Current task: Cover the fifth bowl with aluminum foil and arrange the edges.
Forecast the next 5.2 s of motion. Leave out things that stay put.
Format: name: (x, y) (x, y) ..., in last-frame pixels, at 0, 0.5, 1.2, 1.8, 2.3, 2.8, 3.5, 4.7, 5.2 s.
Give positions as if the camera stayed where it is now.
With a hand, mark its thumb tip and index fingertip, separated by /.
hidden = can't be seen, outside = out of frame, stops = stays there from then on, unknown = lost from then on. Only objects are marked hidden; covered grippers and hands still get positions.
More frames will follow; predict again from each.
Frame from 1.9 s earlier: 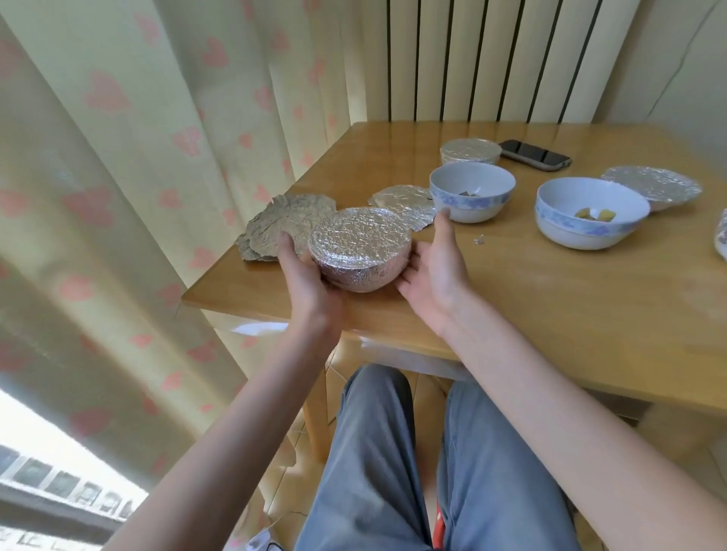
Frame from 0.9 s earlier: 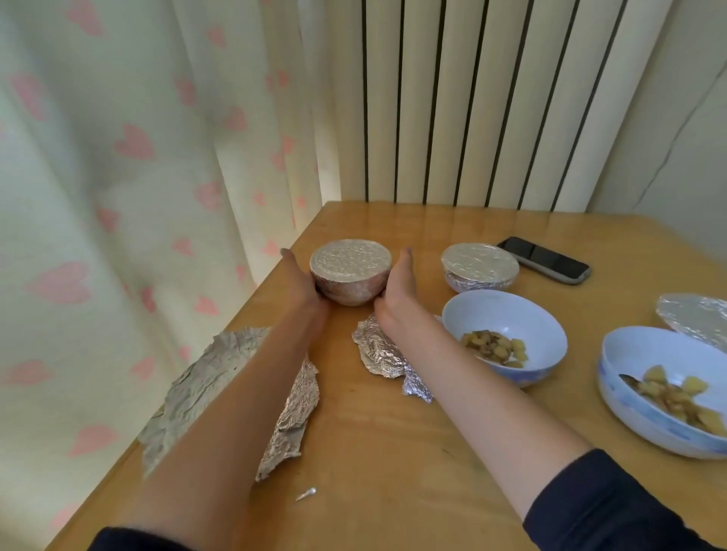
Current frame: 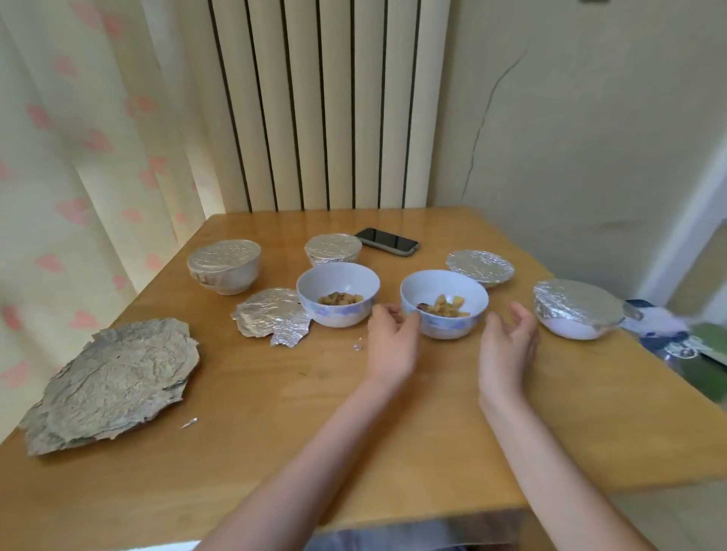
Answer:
blue-patterned bowl of potatoes: (444, 303) (424, 310) (263, 375) (238, 384) stops
round aluminum foil sheet: (114, 381) (114, 381) (114, 381) (123, 370) (126, 371) (108, 362) (204, 348) (259, 342) (265, 344)
left hand: (414, 312)/(408, 314) (398, 301)/(397, 301) (232, 373)/(234, 352) (188, 400)/(185, 390) (171, 405)/(163, 383) outside/(22, 374) (101, 338)/(123, 337) (199, 338)/(185, 327) (284, 384)/(245, 287)
right hand: (492, 316)/(510, 303) (456, 307)/(461, 295) (299, 352)/(310, 354) (323, 350)/(319, 340) (325, 351)/(320, 339) (323, 333)/(319, 318) (253, 307)/(258, 283) (316, 315)/(288, 313) (270, 301)/(247, 283)

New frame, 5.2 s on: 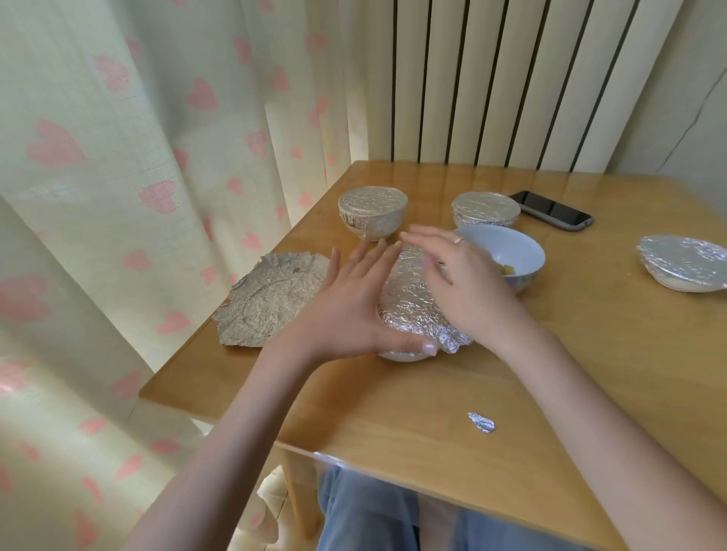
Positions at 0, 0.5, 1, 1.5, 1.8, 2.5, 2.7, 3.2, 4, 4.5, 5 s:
blue-patterned bowl of potatoes: (407, 332) (412, 324) (406, 337) (408, 328) (407, 329) (399, 330) (399, 331) (404, 338) (410, 357) (406, 355) (422, 367)
round aluminum foil sheet: (411, 298) (407, 298) (404, 302) (405, 306) (404, 307) (396, 313) (396, 314) (404, 323) (418, 335) (407, 334) (426, 345)
left hand: (435, 345)/(400, 235) (431, 359)/(389, 251) (435, 332)/(387, 229) (388, 239)/(401, 252) (385, 242)/(399, 257) (377, 239)/(407, 263) (374, 240)/(408, 265) (342, 239)/(367, 256) (365, 272)/(386, 294) (387, 263)/(414, 281) (377, 273)/(387, 302)
right hand: (425, 255)/(402, 232) (399, 289)/(408, 252) (404, 281)/(423, 248) (418, 259)/(412, 275) (423, 257)/(415, 278) (436, 269)/(419, 263) (437, 270)/(415, 279) (438, 251)/(422, 267) (418, 277)/(403, 283) (446, 288)/(431, 307) (432, 279)/(417, 287)

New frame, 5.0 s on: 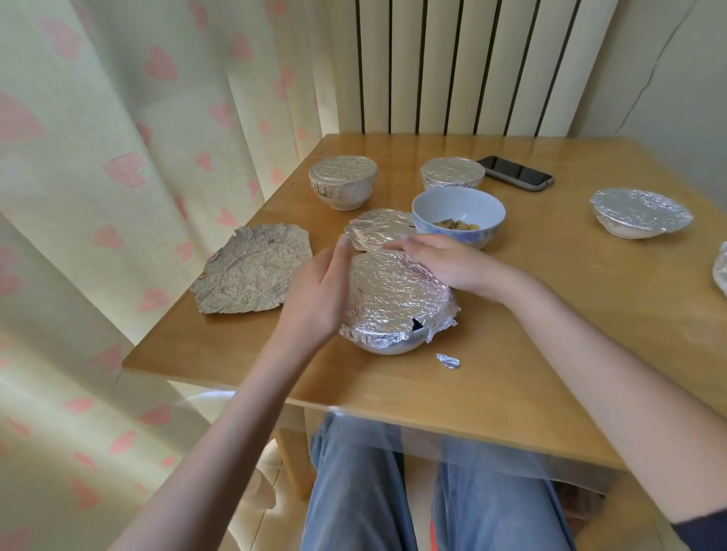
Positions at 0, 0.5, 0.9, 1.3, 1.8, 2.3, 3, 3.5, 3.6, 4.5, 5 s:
blue-patterned bowl of potatoes: (392, 316) (386, 318) (391, 317) (384, 316) (370, 310) (390, 314) (392, 314) (380, 314) (378, 311) (394, 310) (396, 314)
round aluminum foil sheet: (394, 295) (397, 294) (403, 294) (390, 298) (372, 290) (391, 296) (391, 295) (378, 296) (379, 291) (393, 292) (398, 296)
left hand: (345, 229)/(357, 258) (420, 334)/(426, 243) (418, 340)/(421, 244) (401, 264)/(386, 204) (361, 208)/(385, 241) (305, 216)/(321, 221) (316, 243)/(359, 244) (309, 218)/(354, 227) (326, 226)/(373, 242) (332, 235)/(374, 242) (313, 233)/(343, 231)
right hand: (398, 235)/(386, 246) (431, 258)/(425, 242) (445, 259)/(418, 243) (468, 217)/(429, 230) (429, 252)/(426, 237) (477, 222)/(448, 225) (430, 217)/(387, 241) (446, 252)/(426, 252) (449, 253)/(429, 249) (415, 211)/(381, 237) (482, 198)/(445, 216)

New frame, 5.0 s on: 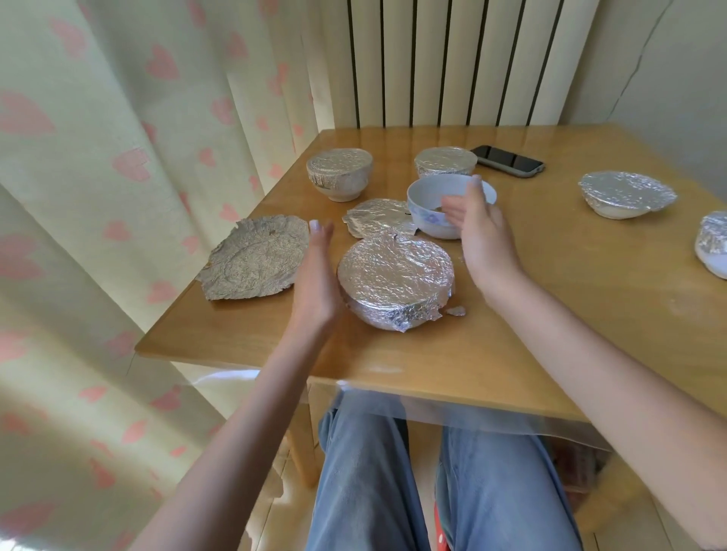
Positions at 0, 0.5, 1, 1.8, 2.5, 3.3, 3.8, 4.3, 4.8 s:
blue-patterned bowl of potatoes: (394, 293) (395, 289) (389, 289) (401, 285) (390, 286) (405, 281) (404, 281) (402, 282) (410, 275)
round aluminum foil sheet: (395, 276) (393, 270) (390, 270) (399, 265) (391, 268) (405, 263) (404, 263) (403, 262) (409, 256)
left hand: (313, 218)/(341, 217) (325, 213)/(367, 228) (298, 208)/(330, 219) (334, 221)/(352, 221) (345, 202)/(381, 215) (334, 188)/(365, 190) (350, 200)/(386, 216) (323, 201)/(364, 213) (336, 217)/(383, 225)
right hand: (472, 179)/(438, 199) (427, 200)/(394, 222) (471, 222)/(445, 226) (444, 195)/(408, 219) (449, 230)/(431, 225) (487, 215)/(457, 217) (468, 224)/(433, 228) (468, 239)/(459, 233) (468, 211)/(457, 207)

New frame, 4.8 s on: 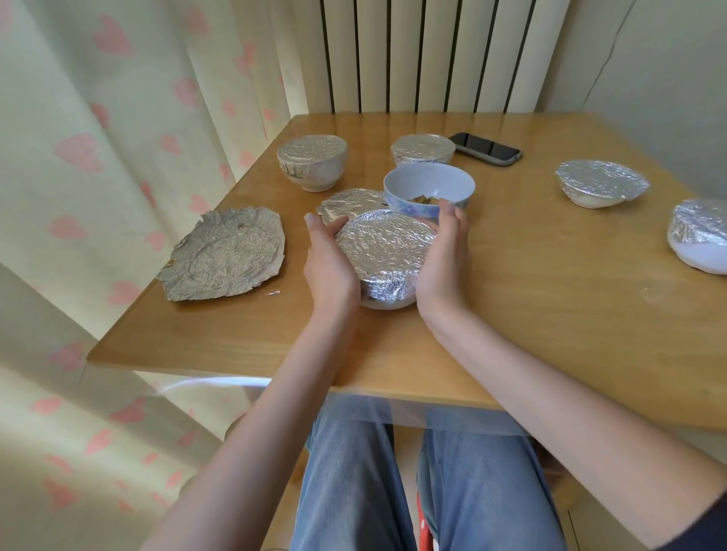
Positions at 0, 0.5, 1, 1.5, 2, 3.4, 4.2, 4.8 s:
round aluminum foil sheet: (386, 250) (383, 253) (379, 254) (383, 257) (382, 256) (383, 257) (400, 271) (401, 267)
left hand: (307, 210)/(358, 217) (285, 229)/(307, 219) (353, 189)/(385, 207) (297, 191)/(325, 184) (319, 196)/(365, 213) (317, 208)/(310, 191) (373, 325)/(459, 244) (406, 331)/(437, 230)
right hand: (446, 202)/(435, 198) (469, 197)/(450, 195) (435, 220)/(433, 212) (471, 209)/(452, 210) (450, 217)/(408, 221) (470, 196)/(439, 199) (450, 297)/(457, 275) (439, 281)/(442, 228)

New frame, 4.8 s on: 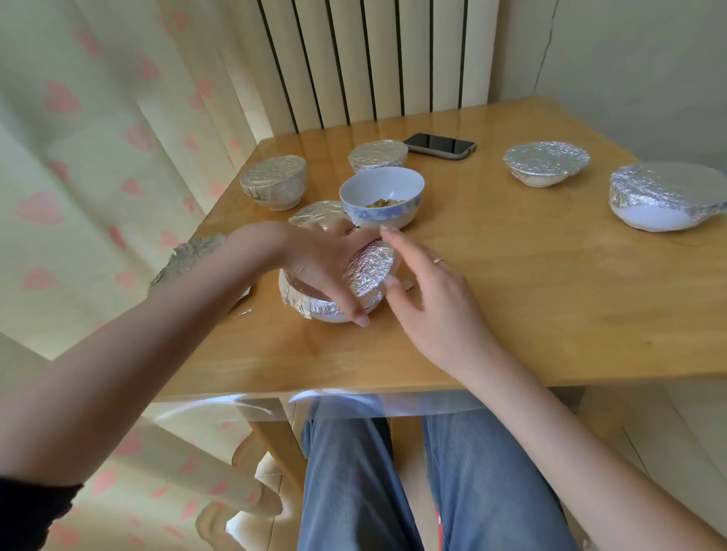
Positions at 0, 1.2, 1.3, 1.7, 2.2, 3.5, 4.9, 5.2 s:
blue-patterned bowl of potatoes: (340, 285) (335, 289) (336, 289) (336, 289) (331, 285) (332, 289) (324, 290) hidden
round aluminum foil sheet: (358, 270) (356, 276) (357, 277) (356, 277) (343, 269) (348, 275) (336, 269) (340, 274)
left hand: (365, 329)/(389, 230) (348, 328)/(398, 256) (349, 331)/(400, 257) (348, 332)/(405, 261) (345, 331)/(385, 211) (324, 334)/(391, 249) unknown
right hand: (388, 277)/(384, 228) (376, 294)/(392, 281) (377, 293)/(394, 281) (380, 290)/(415, 262) (355, 321)/(387, 302) (377, 286)/(392, 275) (356, 314)/(386, 300) (344, 303)/(379, 297)

